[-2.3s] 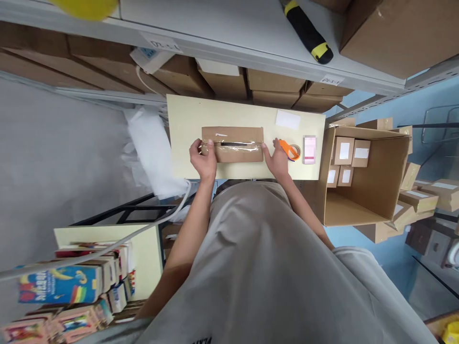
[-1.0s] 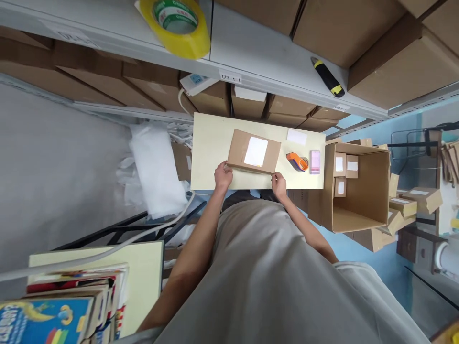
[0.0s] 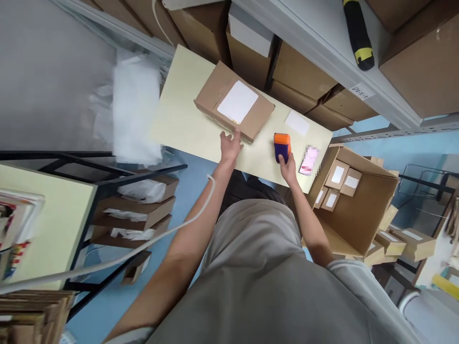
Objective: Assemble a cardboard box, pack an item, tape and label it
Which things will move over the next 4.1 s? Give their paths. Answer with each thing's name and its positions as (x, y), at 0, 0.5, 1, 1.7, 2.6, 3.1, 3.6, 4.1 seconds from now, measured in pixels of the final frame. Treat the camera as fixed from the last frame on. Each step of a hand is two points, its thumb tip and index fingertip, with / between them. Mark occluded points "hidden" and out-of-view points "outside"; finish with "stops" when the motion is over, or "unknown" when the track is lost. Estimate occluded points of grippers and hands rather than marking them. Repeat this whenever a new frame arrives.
orange and blue tape dispenser: (282, 146) (274, 153) (269, 163) (261, 176) (275, 154) (273, 156) (260, 159) (258, 164)
left hand: (242, 130)/(235, 128) (267, 166)/(265, 162) (254, 159)/(253, 153) (252, 168)/(249, 168) (230, 133)/(231, 135) (235, 123)/(232, 120) (245, 120)/(236, 118) (248, 127)/(238, 122)
right hand: (280, 153)/(282, 150) (271, 158)/(264, 158) unknown

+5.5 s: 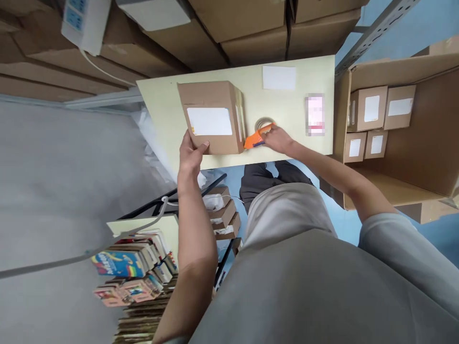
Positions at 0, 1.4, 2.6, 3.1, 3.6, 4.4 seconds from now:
small cardboard box: (212, 118) (204, 121) (200, 125) (201, 125) (202, 125) (206, 128)
orange and blue tape dispenser: (260, 135) (241, 150) (249, 136) (288, 131) (261, 119) (275, 116)
left hand: (211, 140)/(198, 126) (226, 97)/(229, 108) (244, 133)/(237, 117) (245, 141)/(243, 132) (243, 141)/(243, 134) (236, 147)/(236, 140)
right hand: (264, 140)/(264, 136) (249, 156)/(246, 155) (251, 148)/(251, 147) (285, 141)/(290, 132) (262, 126)/(262, 117) (267, 127)/(266, 120)

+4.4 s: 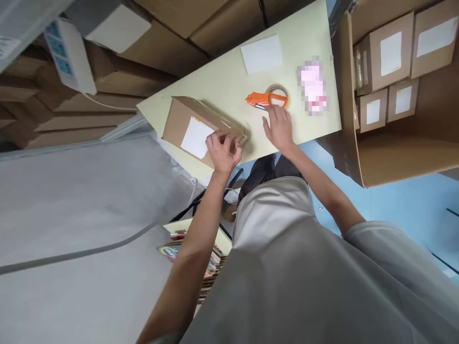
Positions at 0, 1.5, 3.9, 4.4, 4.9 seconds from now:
small cardboard box: (203, 132) (199, 140) (176, 148) (190, 150) (192, 144)
right hand: (261, 116)/(259, 107) (228, 127)/(227, 124) (220, 136)/(230, 129) (233, 138)/(240, 145) (243, 135)/(245, 128)

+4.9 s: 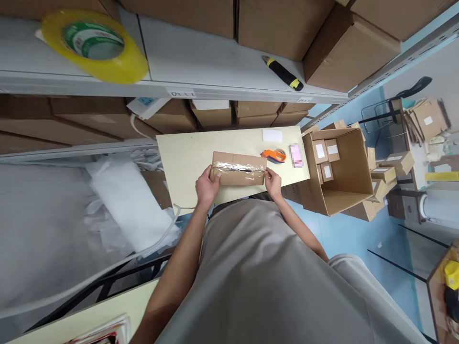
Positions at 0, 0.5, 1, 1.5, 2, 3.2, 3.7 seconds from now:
small cardboard box: (239, 169) (240, 166) (235, 167) (235, 167) (235, 167) (265, 160) (262, 161)
orange and blue tape dispenser: (273, 156) (273, 156) (272, 135) (208, 42) (216, 60) stops
left hand: (219, 173)/(213, 164) (221, 169)/(206, 158) (260, 148)/(257, 142) (228, 102)/(214, 82) (206, 166)/(196, 162) (246, 184)/(240, 179) (257, 143)/(253, 135)
right hand: (266, 170)/(263, 168) (277, 162)/(275, 160) (276, 143)/(276, 141) (218, 54)/(217, 49) (264, 144)/(270, 141) (279, 174)/(276, 169) (278, 141)/(278, 139)

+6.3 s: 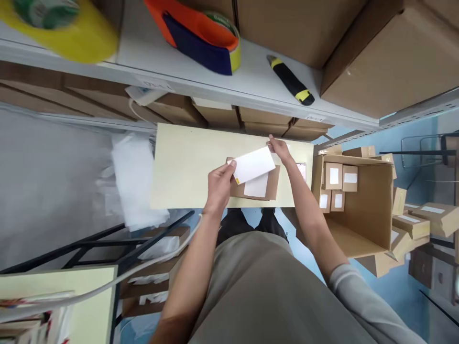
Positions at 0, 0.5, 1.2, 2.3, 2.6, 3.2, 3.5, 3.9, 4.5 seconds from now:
white shipping label: (253, 164) (268, 199) (280, 225) (165, 216) (76, 176) (167, 205) (223, 213) (259, 213) (270, 201)
left hand: (237, 158)/(237, 169) (254, 191)/(247, 184) (278, 235)/(279, 225) (68, 217)/(87, 223) outside (158, 228)/(167, 217) (203, 216)/(211, 207) (246, 212)/(247, 208) (261, 209)/(257, 206)

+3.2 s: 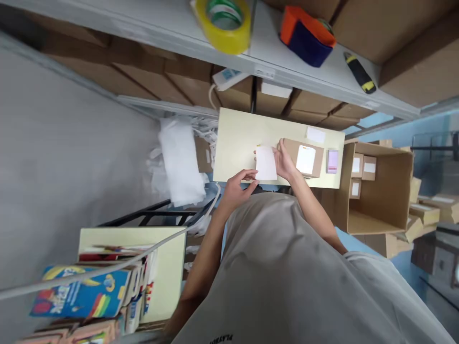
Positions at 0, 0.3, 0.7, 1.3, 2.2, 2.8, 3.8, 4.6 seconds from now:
white shipping label: (266, 162) (293, 176) (311, 180) (319, 171) (308, 162) (311, 160) (304, 158) (303, 160)
left hand: (257, 180)/(258, 175) (279, 177)/(280, 173) (304, 179)/(302, 177) (316, 177)/(309, 176) (301, 166)/(297, 168) (302, 164)/(299, 164) (297, 156)/(295, 159) (295, 159)/(294, 162)
right hand: (275, 134)/(259, 150) (308, 164)/(300, 163) (319, 180)/(318, 172) (330, 174)/(324, 173) (313, 164)/(313, 167) (320, 163)/(319, 166) (310, 157)/(310, 162) (310, 161)/(311, 163)

